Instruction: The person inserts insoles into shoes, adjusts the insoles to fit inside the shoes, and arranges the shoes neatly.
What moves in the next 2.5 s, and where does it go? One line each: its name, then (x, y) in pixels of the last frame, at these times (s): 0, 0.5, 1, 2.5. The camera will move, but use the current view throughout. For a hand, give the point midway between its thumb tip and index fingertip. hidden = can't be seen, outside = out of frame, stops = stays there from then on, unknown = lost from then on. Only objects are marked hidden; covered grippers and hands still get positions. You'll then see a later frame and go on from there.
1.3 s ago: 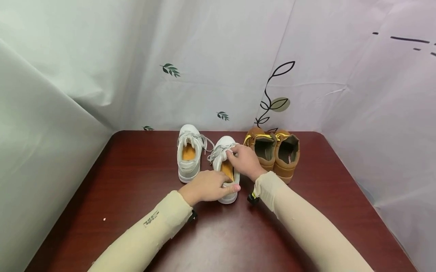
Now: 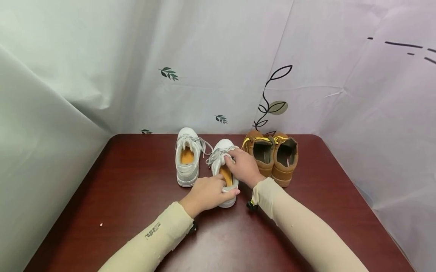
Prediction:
orange insole: (226, 175) (227, 179) (223, 182) (227, 193)
left hand: (226, 196) (229, 196) (214, 182) (206, 180)
right hand: (222, 158) (222, 164) (223, 181) (221, 216)

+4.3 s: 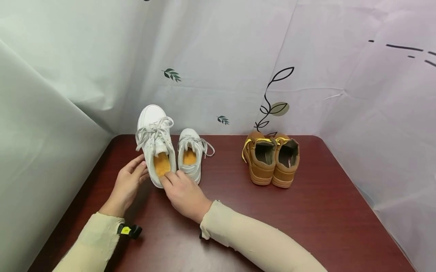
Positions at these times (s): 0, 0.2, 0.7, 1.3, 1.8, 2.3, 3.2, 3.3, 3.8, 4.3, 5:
white sneaker: (156, 147) (163, 152) (166, 157) (167, 158) (167, 159) (168, 159) (168, 159) (169, 159) (168, 159) (168, 159) (173, 159)
left hand: (139, 158) (144, 159) (152, 164) (151, 165) (150, 162) (160, 161) (174, 152) (174, 151) (173, 151) (174, 151) (179, 151)
right hand: (160, 183) (160, 181) (159, 178) (160, 174) (172, 180) (229, 156) (271, 146) (270, 146) (272, 146) (272, 146) (266, 148)

